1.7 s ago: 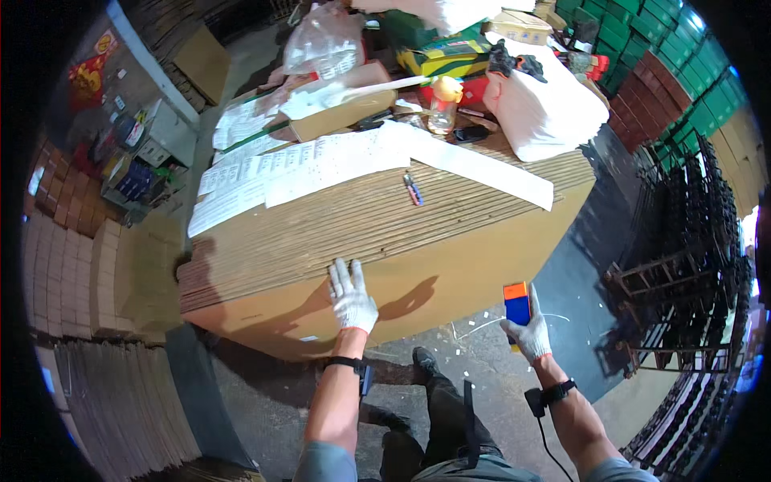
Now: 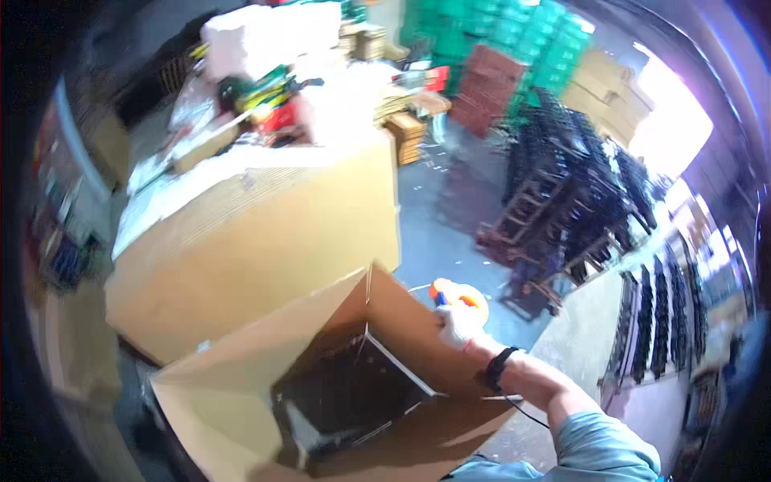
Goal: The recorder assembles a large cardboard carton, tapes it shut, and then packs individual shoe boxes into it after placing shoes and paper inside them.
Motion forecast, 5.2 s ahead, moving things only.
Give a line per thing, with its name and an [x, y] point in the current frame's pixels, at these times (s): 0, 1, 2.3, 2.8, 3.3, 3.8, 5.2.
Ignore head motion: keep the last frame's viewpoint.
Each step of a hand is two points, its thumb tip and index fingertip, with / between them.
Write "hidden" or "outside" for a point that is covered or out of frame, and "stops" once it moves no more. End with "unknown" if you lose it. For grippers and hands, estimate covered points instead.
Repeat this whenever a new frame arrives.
orange and blue tape dispenser: [458, 300] [380, 358] [293, 418] [296, 414] [293, 414] [290, 419] [450, 314]
large cardboard carton: [331, 386] [321, 395] [263, 420] [253, 425] [253, 425] [288, 394] [367, 328]
left hand: outside outside/[331, 472] [275, 426]/[255, 427] [293, 417]/[297, 414] [257, 430]/[261, 433] [263, 418]/[270, 423] [434, 333]/[429, 313]
right hand: [440, 311]/[443, 310] [379, 374]/[378, 372] [305, 425]/[284, 410] [308, 422]/[284, 406] [302, 422]/[285, 406] [299, 427]/[287, 414] [449, 321]/[441, 311]

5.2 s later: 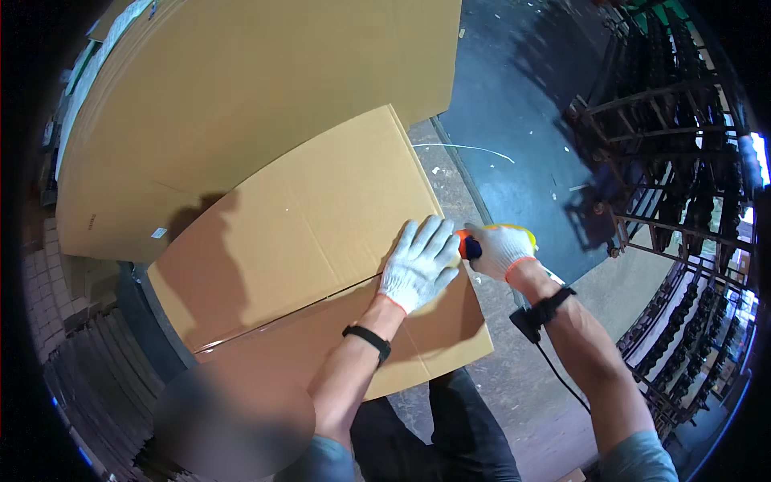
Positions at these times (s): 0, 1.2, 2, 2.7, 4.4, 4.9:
orange and blue tape dispenser: [488, 243] [326, 388] [413, 401] hidden [514, 375] [529, 291]
large cardboard carton: [325, 265] [280, 290] [305, 311] outside hidden hidden
left hand: [451, 274]/[452, 239] [277, 278]/[280, 279] [236, 238]/[230, 243] outside [322, 438]/[308, 427] [148, 135]/[126, 114]
right hand: [482, 256]/[474, 231] [312, 408]/[339, 373] [403, 388]/[400, 376] [332, 413]/[324, 403] [496, 384]/[500, 360] [513, 302]/[537, 257]

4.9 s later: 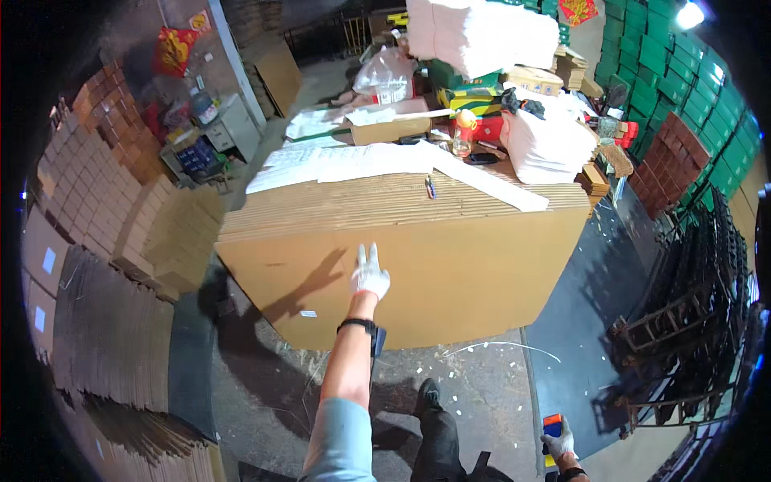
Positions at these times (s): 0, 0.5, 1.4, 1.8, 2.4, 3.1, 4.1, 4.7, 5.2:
orange and blue tape dispenser: [553, 434] [532, 266] [595, 300] [595, 383] [486, 429] [404, 286] [420, 389] [351, 450] [355, 446]
large cardboard carton: [404, 280] [406, 289] [420, 380] [436, 422] [415, 422] [404, 432] [388, 424] [360, 434] [348, 442]
left hand: [386, 273]/[372, 243] [383, 271]/[379, 260] outside outside [347, 475]/[335, 462] outside [394, 452]/[381, 440] [328, 442]/[307, 439] [341, 442]/[351, 440]
right hand: [543, 438]/[561, 417] [519, 283]/[519, 275] [568, 320]/[579, 319] [584, 395]/[587, 389] [463, 451]/[468, 441] [397, 300]/[397, 290] [422, 381]/[422, 376] [363, 459]/[342, 437] [364, 457]/[345, 437]

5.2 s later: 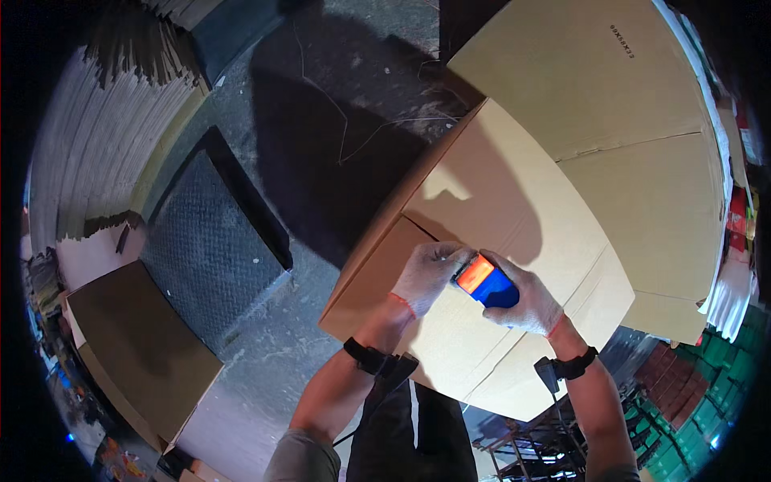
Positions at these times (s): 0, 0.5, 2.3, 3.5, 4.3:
orange and blue tape dispenser: [487, 283] [483, 279] [578, 369] [430, 420] hidden
large cardboard carton: [482, 265] [488, 262] [553, 298] [480, 276] [461, 165]
left hand: [462, 252]/[467, 258] [389, 195]/[392, 195] [569, 372]/[575, 358] [582, 174]/[574, 169] unknown
right hand: [484, 312]/[481, 254] [483, 304]/[486, 253] [570, 363]/[573, 353] [419, 417]/[435, 407] [427, 386]/[427, 379]

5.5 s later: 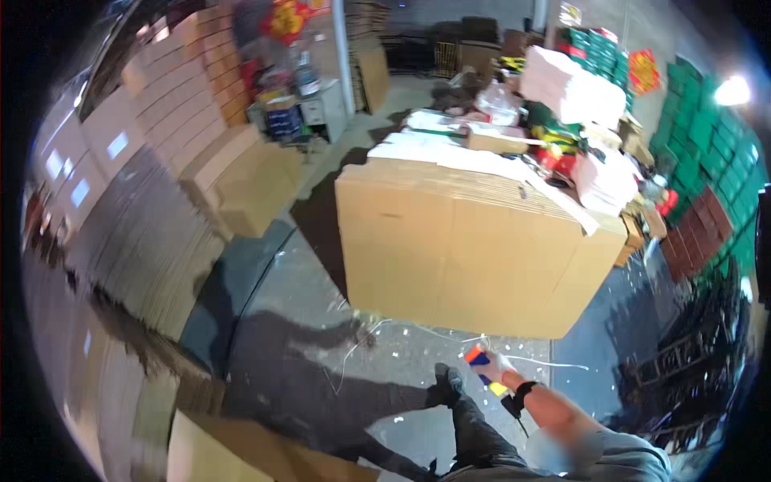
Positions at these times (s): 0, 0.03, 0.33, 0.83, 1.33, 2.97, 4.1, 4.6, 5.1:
orange and blue tape dispenser: [484, 368] [486, 355] [482, 224] [483, 187] hidden hidden hidden hidden hidden
metal rack of black shoes: [675, 343] [675, 343] [675, 343] [675, 343] [675, 343] [701, 332] [700, 324] [703, 315] [664, 389]
left hand: outside outside [321, 471]/[316, 458] [343, 207]/[341, 208] [508, 285]/[505, 286] [701, 269]/[698, 272] [730, 277]/[727, 287] [732, 274]/[730, 282] [703, 277]/[703, 278]
right hand: [473, 371]/[479, 361] [475, 358]/[480, 349] [473, 235]/[479, 214] [488, 234]/[492, 215] [560, 460]/[554, 465] [698, 366]/[694, 371] [692, 320]/[690, 324] [690, 309]/[690, 317] [671, 295]/[667, 302]

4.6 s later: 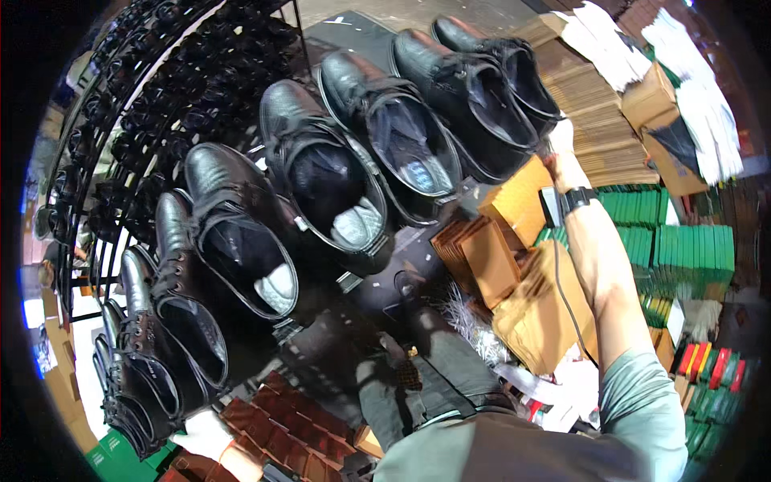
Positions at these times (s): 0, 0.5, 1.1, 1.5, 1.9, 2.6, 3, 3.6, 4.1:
metal rack of black shoes: [307, 241] [259, 197] stops
stack of brown shoe box lids: [479, 259] [479, 259] [484, 267] [456, 293] [459, 287] [471, 289] [467, 292] [464, 290] [457, 291]
strapped bundle of flat orange shoe boxes: [518, 199] [518, 199] [518, 199] [518, 199] [525, 202] [547, 210] [504, 233] [511, 229] [500, 242]
left hand: [166, 429]/[166, 404] [346, 362]/[341, 360] [460, 251]/[459, 236] [434, 285]/[431, 268] [431, 280]/[429, 260] [440, 279]/[436, 261] [438, 279]/[433, 260] [433, 276]/[428, 256] [491, 262]/[497, 248]
right hand: [543, 104]/[529, 96] [539, 174]/[533, 167] [483, 236]/[478, 246] [458, 264]/[454, 266] [515, 227]/[517, 234] [540, 218]/[539, 218] [532, 221]/[528, 221] [521, 236]/[519, 238] [489, 267]/[486, 267]

